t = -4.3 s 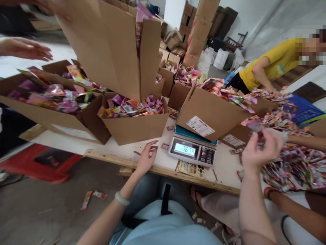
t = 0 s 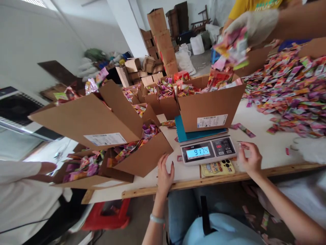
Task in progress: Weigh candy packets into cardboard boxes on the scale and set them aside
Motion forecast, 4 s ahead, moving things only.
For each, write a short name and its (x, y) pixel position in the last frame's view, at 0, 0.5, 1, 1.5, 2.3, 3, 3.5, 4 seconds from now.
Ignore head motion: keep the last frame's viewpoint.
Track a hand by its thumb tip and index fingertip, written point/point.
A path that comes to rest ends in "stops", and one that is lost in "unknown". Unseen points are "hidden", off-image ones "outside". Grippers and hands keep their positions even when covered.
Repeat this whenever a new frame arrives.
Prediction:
left hand: (171, 164)/(168, 156) (170, 163)/(170, 156) (173, 164)/(175, 158) (173, 165)/(175, 159) (173, 165)/(175, 159) (174, 164)/(175, 159) (173, 155)/(175, 148) (175, 119)/(169, 111)
right hand: (241, 148)/(240, 144) (229, 147)/(229, 143) (213, 157)/(215, 162) (215, 157)/(216, 162) (217, 153)/(216, 157) (241, 131)/(248, 129) (248, 111)/(246, 108) (229, 70)/(224, 73)

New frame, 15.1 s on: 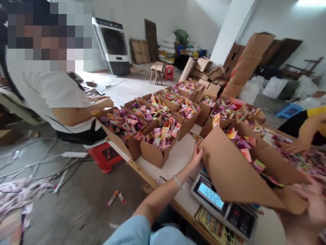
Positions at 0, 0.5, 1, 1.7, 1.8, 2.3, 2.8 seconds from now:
plain open cardboard box of candy: hidden (182, 92) (168, 88) stops

